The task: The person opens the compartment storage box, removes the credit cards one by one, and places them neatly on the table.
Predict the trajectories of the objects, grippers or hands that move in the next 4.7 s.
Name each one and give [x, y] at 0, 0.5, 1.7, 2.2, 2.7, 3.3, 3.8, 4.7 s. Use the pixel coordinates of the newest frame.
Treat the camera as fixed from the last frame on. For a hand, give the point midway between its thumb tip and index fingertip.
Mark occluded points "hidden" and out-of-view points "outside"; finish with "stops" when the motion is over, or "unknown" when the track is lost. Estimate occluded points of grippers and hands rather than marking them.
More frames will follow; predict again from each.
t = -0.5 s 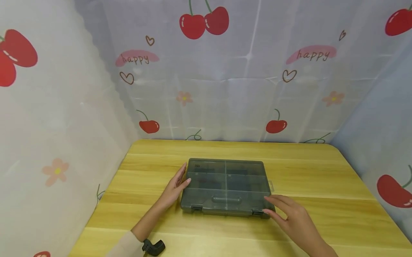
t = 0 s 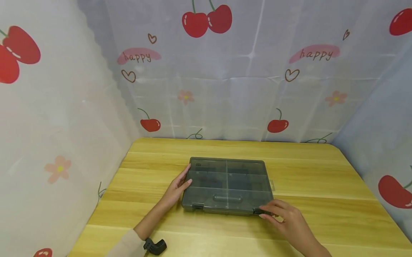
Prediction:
right hand: [262, 213] [262, 215] [261, 214] [259, 223] [258, 220] [232, 209] [212, 209] [201, 207]

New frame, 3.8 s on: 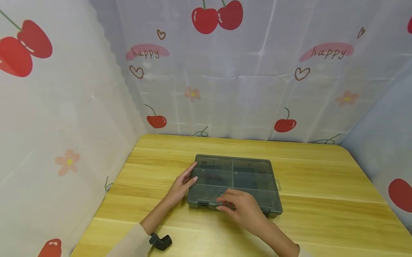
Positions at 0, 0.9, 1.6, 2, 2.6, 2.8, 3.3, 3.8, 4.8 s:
left hand: [198, 170] [198, 170] [198, 170] [199, 170] [198, 170] [199, 170] [198, 171] [199, 170] [188, 173]
right hand: [219, 207] [207, 205] [208, 207] [207, 206] [208, 211] [208, 212] [208, 214] [209, 212] [265, 201]

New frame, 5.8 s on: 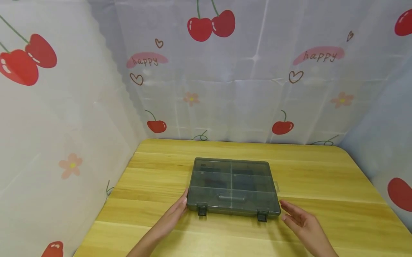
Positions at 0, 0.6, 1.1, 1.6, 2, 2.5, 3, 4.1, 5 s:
left hand: [188, 193] [189, 195] [189, 196] [188, 194] [190, 196] [189, 189] [190, 184] [189, 174] [189, 155]
right hand: [281, 207] [279, 210] [280, 211] [283, 205] [285, 200] [286, 195] [286, 192] [288, 178] [287, 158]

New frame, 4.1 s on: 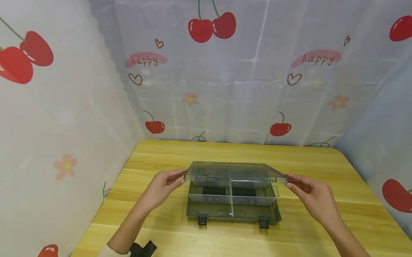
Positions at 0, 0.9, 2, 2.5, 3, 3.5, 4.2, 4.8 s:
translucent gray compartment storage box: [232, 191] [232, 188] [232, 186] [232, 184] stops
left hand: [189, 175] [189, 156] [191, 150] [192, 153] [195, 156] stops
right hand: [288, 179] [287, 159] [281, 148] [275, 151] [272, 155] [269, 154] [267, 152] [265, 156]

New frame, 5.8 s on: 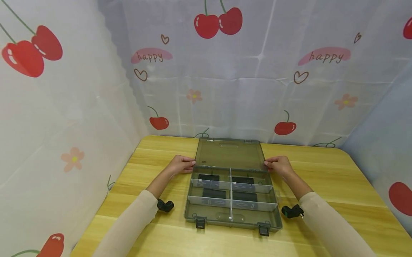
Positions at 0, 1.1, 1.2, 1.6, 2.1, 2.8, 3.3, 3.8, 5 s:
left hand: [196, 162] [193, 166] [192, 167] [191, 170] [194, 174] stops
right hand: [267, 162] [267, 162] [267, 162] [267, 162] [267, 162] [270, 160] [270, 160] [264, 165] [255, 172]

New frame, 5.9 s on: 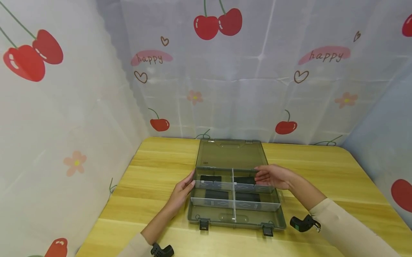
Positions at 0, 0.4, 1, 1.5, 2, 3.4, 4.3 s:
black credit card: [245, 183] [245, 181] [245, 180] [245, 180] [247, 177] [264, 166] [273, 163]
right hand: [257, 169] [256, 173] [254, 174] [254, 175] [258, 171] [275, 163] [285, 159]

